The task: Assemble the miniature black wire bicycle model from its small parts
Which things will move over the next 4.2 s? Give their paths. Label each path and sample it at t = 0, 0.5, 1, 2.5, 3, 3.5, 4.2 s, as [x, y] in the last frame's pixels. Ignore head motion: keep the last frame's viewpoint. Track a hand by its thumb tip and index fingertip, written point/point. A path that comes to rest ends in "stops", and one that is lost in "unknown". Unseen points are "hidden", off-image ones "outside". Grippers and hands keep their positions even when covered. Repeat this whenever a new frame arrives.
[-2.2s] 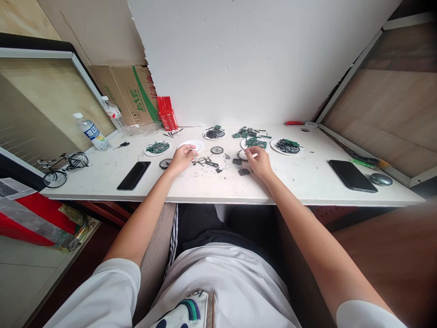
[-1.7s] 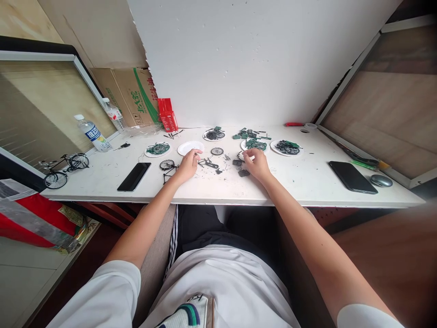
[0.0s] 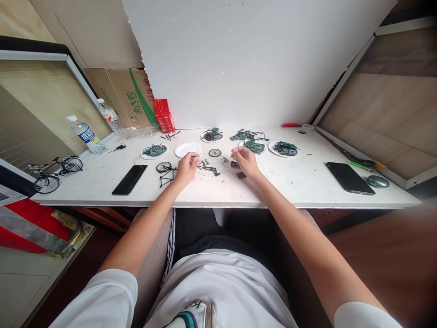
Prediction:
small silver screwdriver: [238, 148] [236, 159] [256, 155] [243, 158] stops
left hand: [196, 158]/[199, 157] [198, 164]/[202, 162] [201, 167]/[206, 165] [208, 170]/[208, 170] [212, 174]/[210, 176] [209, 173]/[209, 173] [206, 171]/[208, 172]
right hand: [231, 148]/[233, 153] [230, 155]/[229, 159] [247, 153]/[248, 155] [242, 159]/[243, 162] stops

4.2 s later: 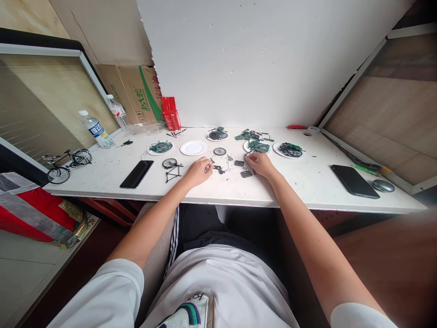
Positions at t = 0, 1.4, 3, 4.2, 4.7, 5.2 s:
black miniature bicycle frame with one wheel: [171, 168] [171, 168] [173, 170] [184, 157] [195, 143] [201, 140]
small silver screwdriver: [247, 158] [247, 158] [222, 169] [228, 157] [238, 152] [237, 148]
left hand: [210, 169]/[212, 170] [210, 168]/[214, 167] [180, 164]/[167, 164] [181, 159]/[178, 149] [196, 146]/[192, 145] [204, 144]/[201, 146]
right hand: [247, 159]/[247, 162] [247, 159]/[247, 162] [219, 174]/[218, 172] [230, 155]/[225, 158] [230, 150]/[232, 152] [234, 147]/[234, 146]

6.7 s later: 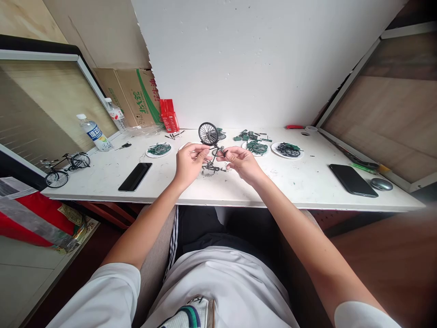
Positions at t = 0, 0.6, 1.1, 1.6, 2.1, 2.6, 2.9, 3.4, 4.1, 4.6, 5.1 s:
black miniature bicycle frame with one wheel: [212, 142] [210, 141] [210, 142] [207, 140] [205, 141] [206, 142] [208, 145] [207, 140] [211, 144] [232, 138] [230, 140]
left hand: [211, 146]/[208, 148] [212, 146]/[208, 148] [211, 146]/[208, 147] [208, 145]/[204, 145] [210, 146]/[206, 145] [215, 149]/[208, 146] [218, 152]/[212, 150] [210, 146]/[208, 146] [209, 149]/[208, 151] unknown
right hand: [226, 154]/[224, 153] [226, 153]/[225, 153] [226, 154]/[224, 154] [218, 163]/[216, 162] [220, 160]/[219, 159] [223, 159]/[222, 159] [223, 167]/[225, 162] [219, 160]/[216, 157] [221, 157]/[221, 163] [234, 147]/[234, 150] [232, 149]/[232, 152]

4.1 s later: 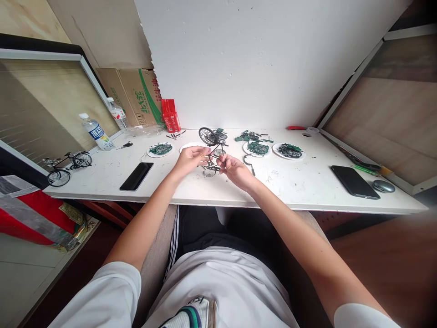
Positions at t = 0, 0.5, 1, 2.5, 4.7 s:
black miniature bicycle frame with one wheel: [212, 144] [233, 138] [231, 140] [216, 148] [221, 148]
right hand: [223, 158]/[223, 163] [236, 148]/[235, 151] [234, 150]/[234, 152] [223, 164]/[220, 161] [225, 163]/[225, 162]

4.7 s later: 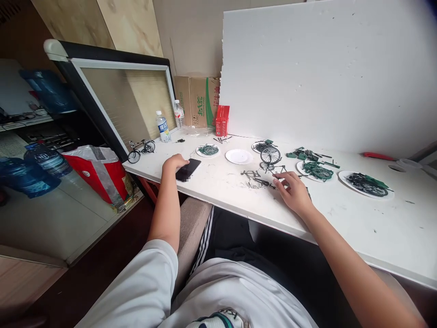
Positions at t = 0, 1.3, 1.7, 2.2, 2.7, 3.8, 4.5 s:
slim black smartphone: [188, 169] [192, 166] [190, 167] [188, 169] [188, 171] [196, 152] [200, 155]
small silver screwdriver: [279, 179] [278, 180] [278, 180] [278, 181] [277, 181] [270, 179] [270, 179]
left hand: [194, 162]/[185, 164] [195, 176]/[192, 168] [197, 172]/[189, 166] [196, 171]/[187, 165] [199, 163]/[186, 166] [202, 153]/[196, 143] [203, 148]/[201, 149]

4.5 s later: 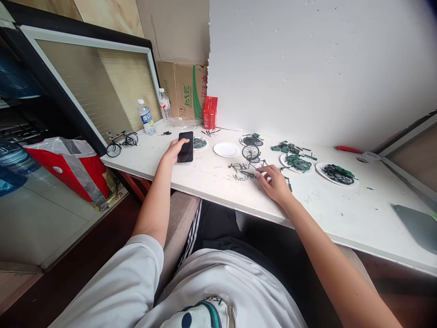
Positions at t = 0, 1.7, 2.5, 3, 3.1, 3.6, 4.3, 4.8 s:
black miniature bicycle frame with one wheel: [252, 158] [251, 159] [251, 159] [253, 155] [253, 152] [243, 157] [235, 155] [237, 156]
slim black smartphone: [186, 147] [176, 164] [177, 166] [181, 164] stops
small silver screwdriver: [255, 170] [256, 172] [255, 172] [260, 170] [262, 170] [258, 172] [285, 176] [292, 182]
left hand: [190, 140]/[188, 141] [184, 147]/[175, 151] [186, 162]/[178, 155] [191, 154]/[183, 149] [198, 148]/[194, 144] [253, 167]/[251, 165] [240, 159]/[239, 157] [240, 162]/[238, 160]
right hand: [257, 173]/[256, 171] [256, 173]/[255, 171] [256, 173]/[255, 171] [259, 171]/[255, 168] [260, 170]/[256, 166] [254, 174]/[256, 165] [283, 177]/[284, 180] [294, 187]/[295, 188]

